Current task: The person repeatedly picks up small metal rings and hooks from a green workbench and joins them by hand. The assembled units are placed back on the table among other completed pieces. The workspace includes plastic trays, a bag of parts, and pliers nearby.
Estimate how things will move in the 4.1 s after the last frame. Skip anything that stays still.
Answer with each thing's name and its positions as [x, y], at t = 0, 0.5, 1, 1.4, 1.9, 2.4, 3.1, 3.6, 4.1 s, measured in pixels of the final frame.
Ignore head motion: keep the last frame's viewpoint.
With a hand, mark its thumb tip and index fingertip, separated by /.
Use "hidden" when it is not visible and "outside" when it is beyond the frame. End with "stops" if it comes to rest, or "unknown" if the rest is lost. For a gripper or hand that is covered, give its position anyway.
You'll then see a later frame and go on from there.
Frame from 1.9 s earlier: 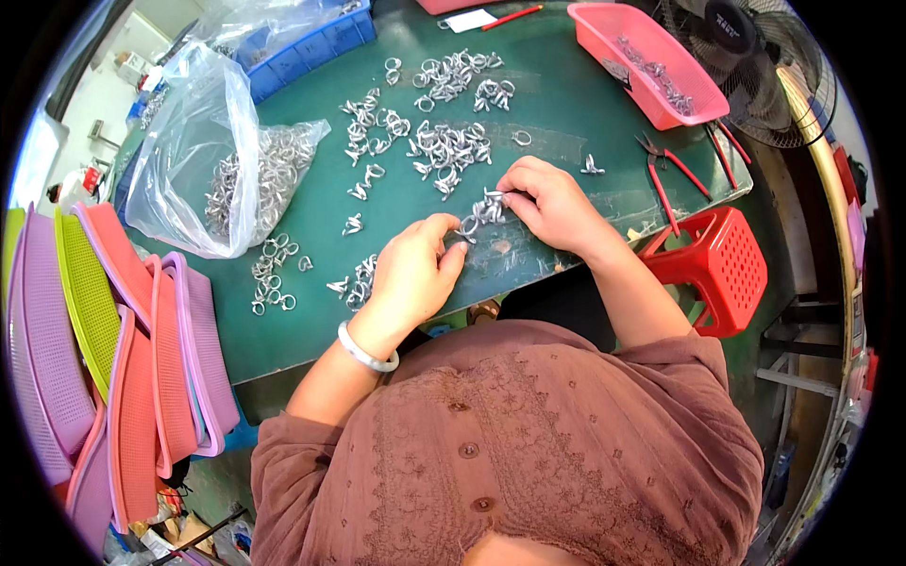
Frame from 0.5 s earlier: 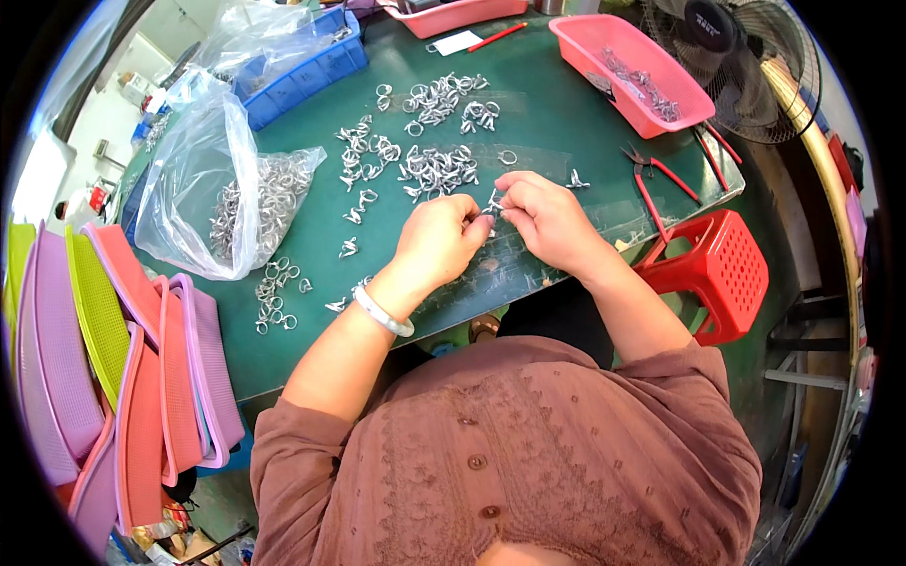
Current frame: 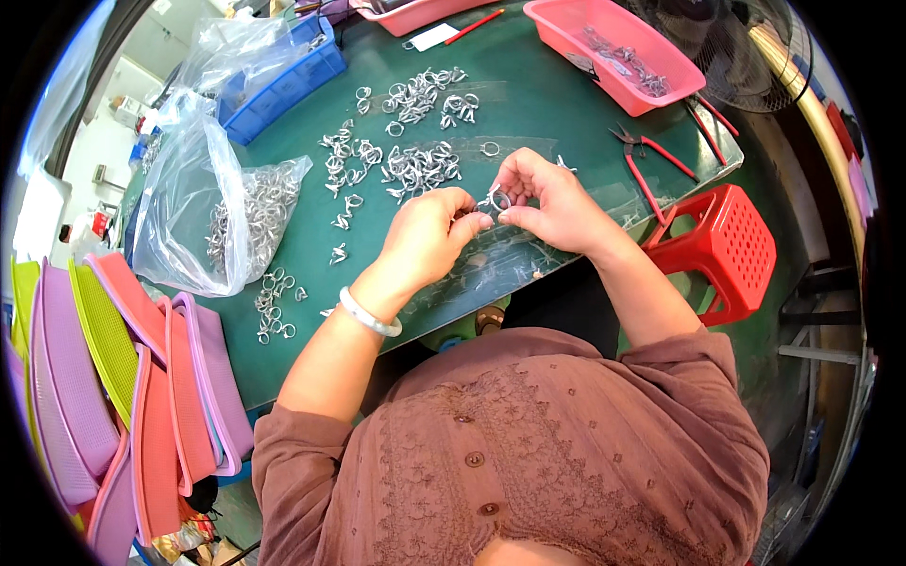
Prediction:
silver metal ring with prongs: [448, 231] [448, 231] [448, 231] [448, 231] [448, 231] [448, 231] [465, 230] [443, 252] [448, 256]
silver metal ring with prongs: [497, 200] [497, 210] [489, 195] [457, 214] [454, 237] [416, 254] hidden hidden hidden
silver metal ring with prongs: hidden hidden hidden [419, 242] [413, 270] [416, 279] hidden hidden hidden
left hand: [486, 221]/[470, 215] [482, 228]/[474, 212] [473, 228]/[461, 202] [462, 231]/[458, 228] [455, 258]/[447, 236] [413, 253]/[430, 231] [434, 256]/[448, 246] [446, 242]/[458, 255] [447, 242]/[456, 261]
right hand: [507, 215]/[505, 185] [507, 224]/[498, 196] [498, 212]/[482, 159] [473, 227]/[451, 159] [465, 225]/[443, 176] [498, 205]/[482, 170] [495, 234]/[480, 203] [474, 227]/[464, 226] [472, 226]/[470, 235]

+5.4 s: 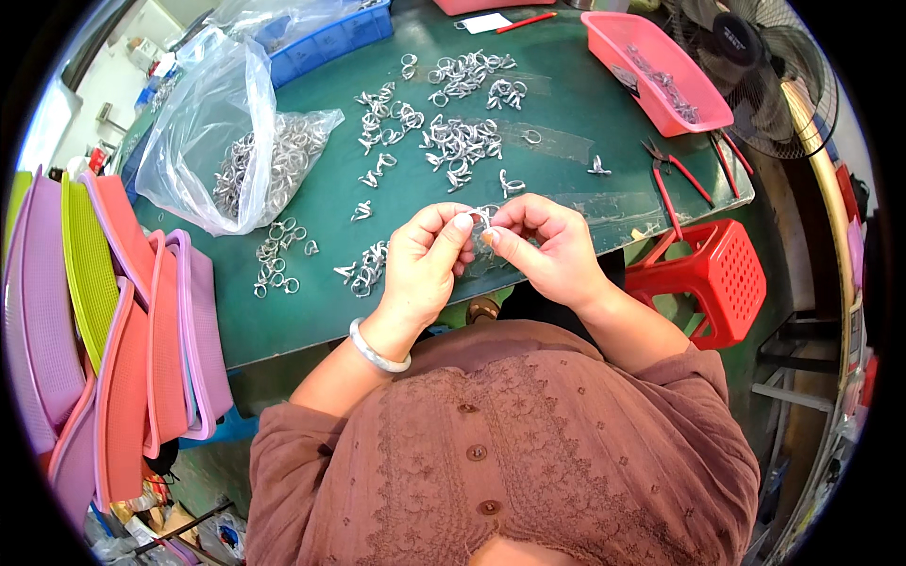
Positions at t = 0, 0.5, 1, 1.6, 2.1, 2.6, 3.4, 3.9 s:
right hand: [491, 237]/[495, 231] [490, 235]/[481, 221] [495, 233]/[483, 222] [489, 237]/[489, 227] [494, 234]/[492, 225] [499, 238]/[492, 202] [493, 244]/[488, 212] [493, 246]/[489, 213]

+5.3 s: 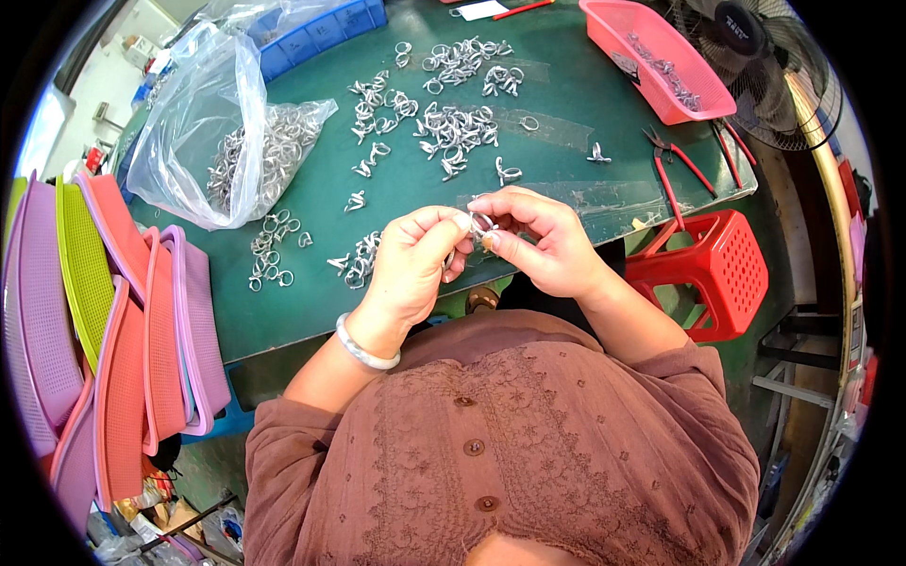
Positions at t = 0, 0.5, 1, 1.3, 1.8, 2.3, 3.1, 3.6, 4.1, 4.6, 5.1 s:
silver metal ring with prongs: [480, 224] [480, 224] [481, 223] [481, 222] [482, 223] [485, 217] [474, 243] [475, 249] [477, 245] [478, 238] [477, 231]
left hand: [461, 219]/[471, 226] [461, 222]/[472, 228] [466, 221]/[475, 226] [466, 224]/[476, 226] [471, 228]/[479, 224] [472, 221]/[477, 204] [464, 232]/[464, 233] [466, 237]/[467, 238] [466, 233]/[470, 232] stops
right hand: [489, 237]/[476, 211] [492, 234]/[476, 210] [491, 235]/[479, 210] [490, 235]/[478, 211] [494, 222]/[469, 214] [510, 207]/[481, 217] [495, 233]/[485, 229] [494, 239]/[486, 233] [494, 239]/[487, 236] [495, 231]/[486, 232] [497, 226]/[485, 223]

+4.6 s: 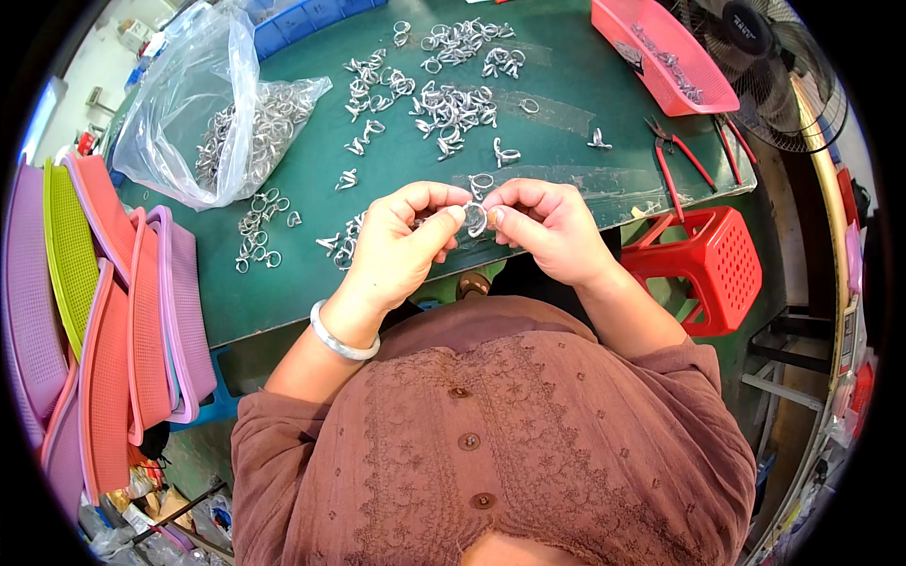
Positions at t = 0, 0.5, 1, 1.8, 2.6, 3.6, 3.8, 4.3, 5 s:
silver metal ring with prongs: [474, 219] [473, 212] [468, 208] [471, 212] [468, 215] [466, 222] [466, 223] [464, 226] [456, 224]
left hand: [459, 209]/[468, 204] [462, 214]/[470, 211] [455, 210]/[467, 211] [459, 214]/[467, 211] [457, 218]/[466, 211] [450, 214]/[466, 214] [449, 215]/[467, 214] [441, 211]/[467, 215] [438, 210]/[459, 224]
right hand: [493, 213]/[483, 213] [495, 207]/[482, 204] [492, 207]/[479, 204] [491, 214]/[481, 210] [478, 233]/[466, 209] [475, 242]/[468, 206] [476, 239]/[473, 201] [475, 242]/[474, 205] [479, 237]/[474, 230]

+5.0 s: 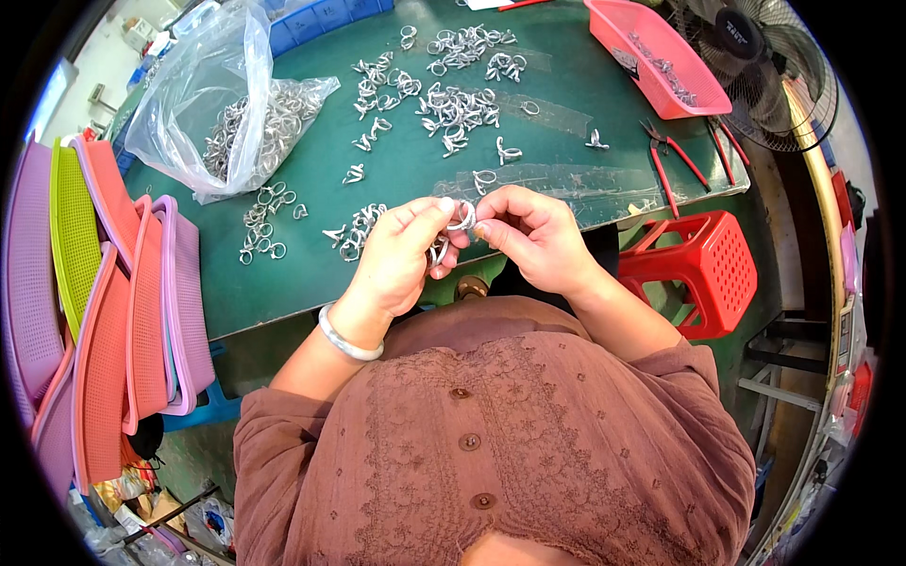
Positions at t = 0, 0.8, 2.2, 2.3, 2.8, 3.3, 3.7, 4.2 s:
left hand: [444, 202]/[464, 216] [442, 211]/[454, 210] [451, 209]/[480, 213] [450, 207]/[477, 210] [461, 218]/[466, 206] [464, 226]/[459, 203] [465, 230]/[454, 211] [463, 234]/[455, 210]
right hand: [483, 228]/[479, 222] [477, 225]/[479, 192] [478, 226]/[484, 194] [478, 225]/[482, 194] [484, 229]/[481, 200] [491, 215]/[485, 206] stops

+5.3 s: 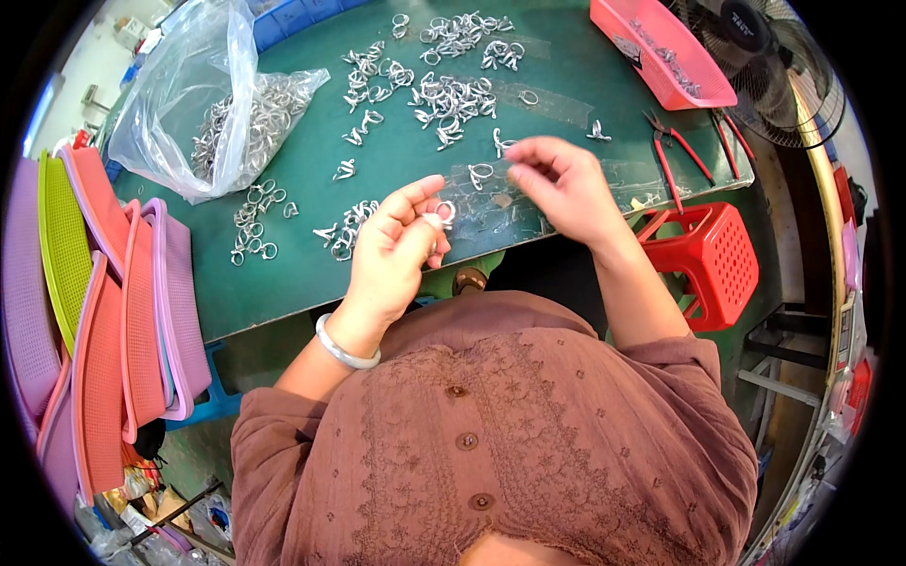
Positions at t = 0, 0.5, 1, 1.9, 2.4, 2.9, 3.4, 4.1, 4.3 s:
silver metal ring with prongs: [501, 143] [510, 139] [470, 191] [439, 207] [438, 213] hidden hidden hidden hidden
silver metal ring with prongs: [480, 174] [480, 174] [480, 174] [480, 174] [480, 171] [464, 193] [467, 201] stops
left hand: [438, 218]/[441, 183] [408, 198]/[435, 199] [460, 204]/[461, 196] [425, 201]/[433, 204] [419, 198]/[443, 191] [457, 207]/[461, 202] [467, 223]/[471, 211] stops
right hand: [515, 175]/[512, 160] [525, 141]/[519, 134] [487, 183]/[471, 173] [504, 166]/[495, 146] [493, 172]/[482, 168] [480, 204]/[465, 184] [480, 207]/[467, 172] [477, 210]/[452, 176] [478, 208]/[451, 181]

